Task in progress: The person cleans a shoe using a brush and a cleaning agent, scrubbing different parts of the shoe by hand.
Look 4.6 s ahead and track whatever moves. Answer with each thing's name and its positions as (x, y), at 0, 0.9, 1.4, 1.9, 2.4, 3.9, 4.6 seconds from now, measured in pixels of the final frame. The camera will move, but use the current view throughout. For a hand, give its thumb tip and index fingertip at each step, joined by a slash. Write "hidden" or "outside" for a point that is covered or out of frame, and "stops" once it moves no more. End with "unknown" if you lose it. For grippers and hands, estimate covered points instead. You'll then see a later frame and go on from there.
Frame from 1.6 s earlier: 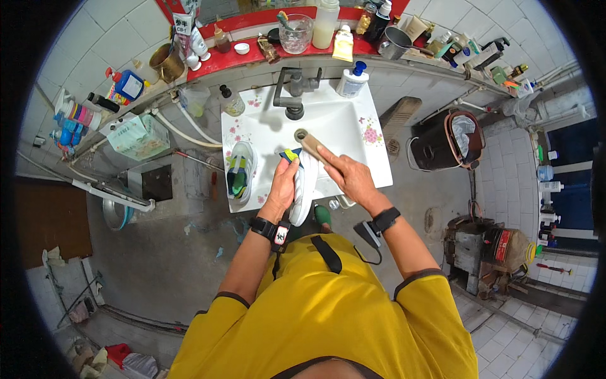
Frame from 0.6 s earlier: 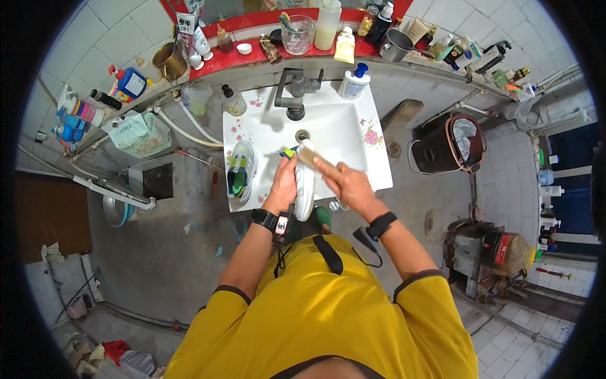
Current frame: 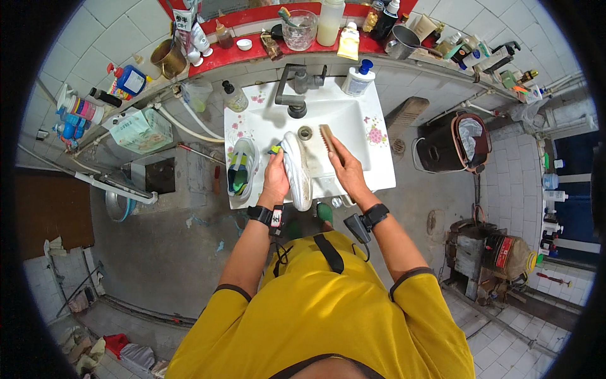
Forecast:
white sneaker with navy and lime trim: (295, 172) (303, 155) (294, 149) (281, 173) (156, 243) (84, 246) (98, 221)
wooden scrub brush: (329, 145) (321, 149) (333, 125) (323, 151) (200, 192) (53, 191) (87, 199)
mop with long metal handle: (82, 177) (82, 177) (82, 177) (82, 177) (82, 177) (52, 175) (67, 193)
left hand: (279, 147)/(287, 143) (288, 146)/(299, 147) (292, 146)/(287, 142) (277, 175)/(274, 161) (151, 249)/(155, 235) (80, 248)/(85, 243) (93, 218)/(98, 217)
right hand: (323, 157)/(328, 135) (303, 170)/(323, 142) (328, 135)/(330, 130) (322, 162)/(323, 158) (203, 208)/(204, 195) (56, 193)/(52, 190) (90, 205)/(85, 197)

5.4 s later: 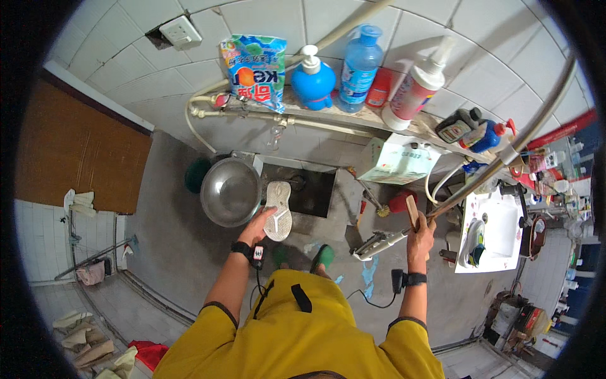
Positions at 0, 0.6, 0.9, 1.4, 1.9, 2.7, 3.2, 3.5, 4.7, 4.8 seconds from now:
white sneaker with navy and lime trim: (277, 210) (272, 180) (280, 177) (283, 175) (285, 175) (285, 176) (277, 179) (276, 178) (268, 180) (265, 181)
wooden scrub brush: (414, 213) (281, 143) (275, 137) (272, 136) (271, 137) (293, 145) (296, 160) (285, 165) (289, 158) (284, 161)
mop with long metal handle: (469, 189) (414, 165) stops
left hand: (275, 207)/(278, 205) (269, 179)/(267, 169) (277, 175)/(279, 163) (280, 173)/(283, 163) (283, 172)/(285, 162) (286, 172)/(286, 160) (280, 177)/(279, 163) (275, 179)/(276, 167) (265, 182)/(264, 167) (264, 181)/(264, 167)
right hand: (417, 224)/(420, 211) (286, 153)/(291, 131) (280, 145)/(286, 123) (278, 138)/(283, 124) (282, 142)/(279, 124) (288, 158)/(305, 136) (298, 163)/(302, 156) (286, 168)/(290, 161) (288, 161)/(292, 158) (283, 166)/(287, 162)

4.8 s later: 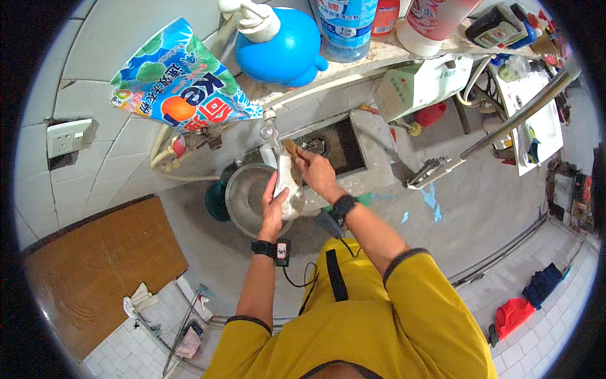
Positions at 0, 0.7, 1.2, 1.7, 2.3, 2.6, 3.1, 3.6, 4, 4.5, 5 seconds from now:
white sneaker with navy and lime trim: (289, 185) (292, 184) (287, 182) (284, 181) (288, 184) (289, 179) (283, 180) (284, 180) (291, 185) (297, 157) (299, 155)
wooden scrub brush: (295, 152) (299, 154) (297, 153) (300, 148) (302, 150) (311, 142) (301, 149) (296, 167) (302, 139) (316, 145) (314, 153)
left hand: (288, 187)/(279, 169) (288, 181)/(283, 167) (280, 176)/(276, 165) (278, 183)/(272, 166) (284, 183)/(282, 169) (283, 182)/(281, 166) (281, 185)/(275, 165) (278, 178)/(275, 166) (287, 185)/(293, 166) (276, 149)/(262, 134) (300, 163)/(288, 155)
right hand: (299, 159)/(299, 150) (304, 161)/(303, 150) (302, 160)/(302, 148) (305, 154)/(307, 145) (309, 158)/(310, 147) (314, 148)/(315, 138) (305, 158)/(307, 146) (300, 173)/(301, 158) (303, 162)/(306, 125) (309, 171)/(312, 160) (315, 164)/(323, 148)

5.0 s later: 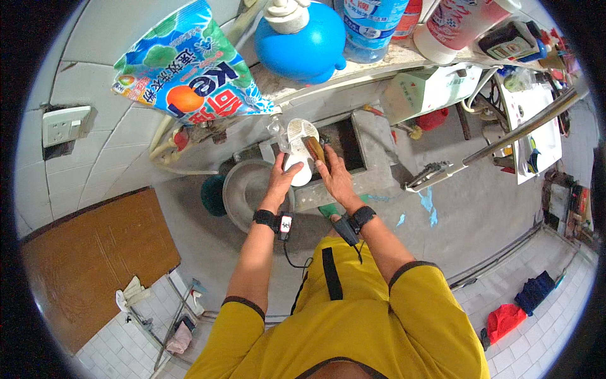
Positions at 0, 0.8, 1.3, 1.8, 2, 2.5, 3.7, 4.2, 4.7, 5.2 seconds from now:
white sneaker with navy and lime trim: (301, 153) (301, 165) (288, 155) (287, 158) (294, 160) (293, 168) (294, 165) (297, 165) (293, 166) (289, 167)
wooden scrub brush: (316, 152) (309, 140) (297, 162) (295, 166) (311, 137) (316, 145) (296, 156) (309, 140) (309, 147) (300, 161)
left hand: (302, 161)/(289, 152) (296, 170)/(290, 153) (280, 164)/(274, 149) (280, 167)/(275, 152) (288, 172)/(282, 153) (304, 183)/(280, 154) (301, 182)/(283, 162) (298, 186)/(285, 159) (298, 187)/(283, 163) (303, 185)/(278, 161)
right hand: (317, 163)/(326, 147) (313, 147)/(315, 134) (301, 168)/(301, 154) (300, 172)/(300, 156) (313, 144)/(317, 132) (317, 153)/(317, 144) (297, 161)/(298, 146) (310, 145)/(313, 133) (310, 150)/(314, 143) (298, 164)/(300, 150)

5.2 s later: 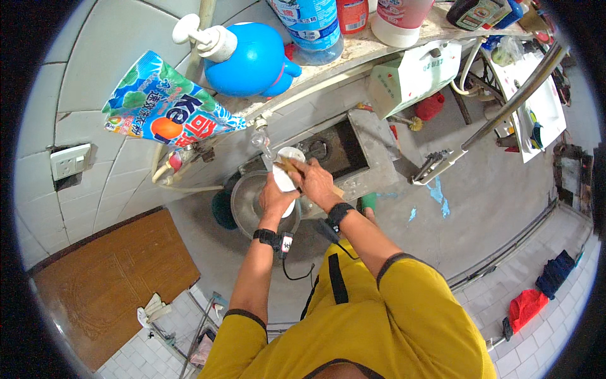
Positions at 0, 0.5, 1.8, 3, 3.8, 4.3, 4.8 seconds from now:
wooden scrub brush: (294, 169) (300, 153) (301, 153) (299, 159) (290, 165) (306, 150) (303, 150)
left hand: (301, 191)/(276, 172) (301, 196)/(283, 178) (298, 188)/(278, 171) (299, 178)/(272, 165) (302, 190)/(280, 167) (303, 193)/(282, 168) (297, 193)/(276, 171)
right hand: (292, 172)/(293, 158) (301, 154)/(303, 144) (304, 160)/(307, 147) (302, 165)/(301, 151) (291, 169)/(291, 156) (307, 153)/(310, 144) (302, 161)/(310, 146)

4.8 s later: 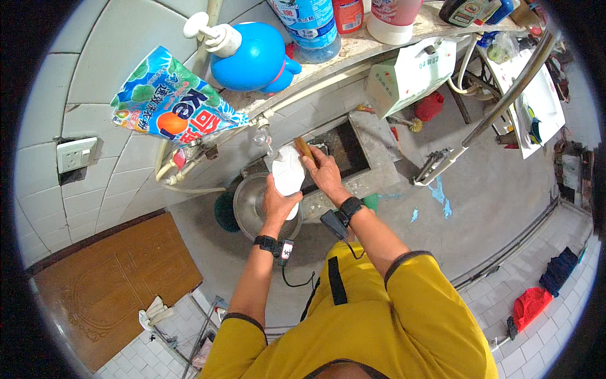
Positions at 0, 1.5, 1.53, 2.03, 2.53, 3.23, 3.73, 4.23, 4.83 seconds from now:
wooden scrub brush: (305, 150) (293, 157) (293, 157) (293, 161) (301, 147) (315, 156) (284, 170) (303, 146) (314, 141)
left hand: (300, 191)/(279, 170) (294, 186)/(277, 157) (294, 188)/(279, 158) (293, 180)/(272, 153) (294, 179)/(277, 160) (305, 183)/(295, 165) (293, 184)/(291, 169) (297, 186)/(295, 171) (291, 185)/(288, 169)
right hand: (304, 160)/(312, 146) (295, 164)/(299, 151) (295, 164)/(300, 151) (294, 168)/(297, 153) (300, 158)/(305, 146) (307, 159)/(317, 149) (289, 171)/(288, 155) (301, 155)/(303, 142) (312, 145)/(315, 135)

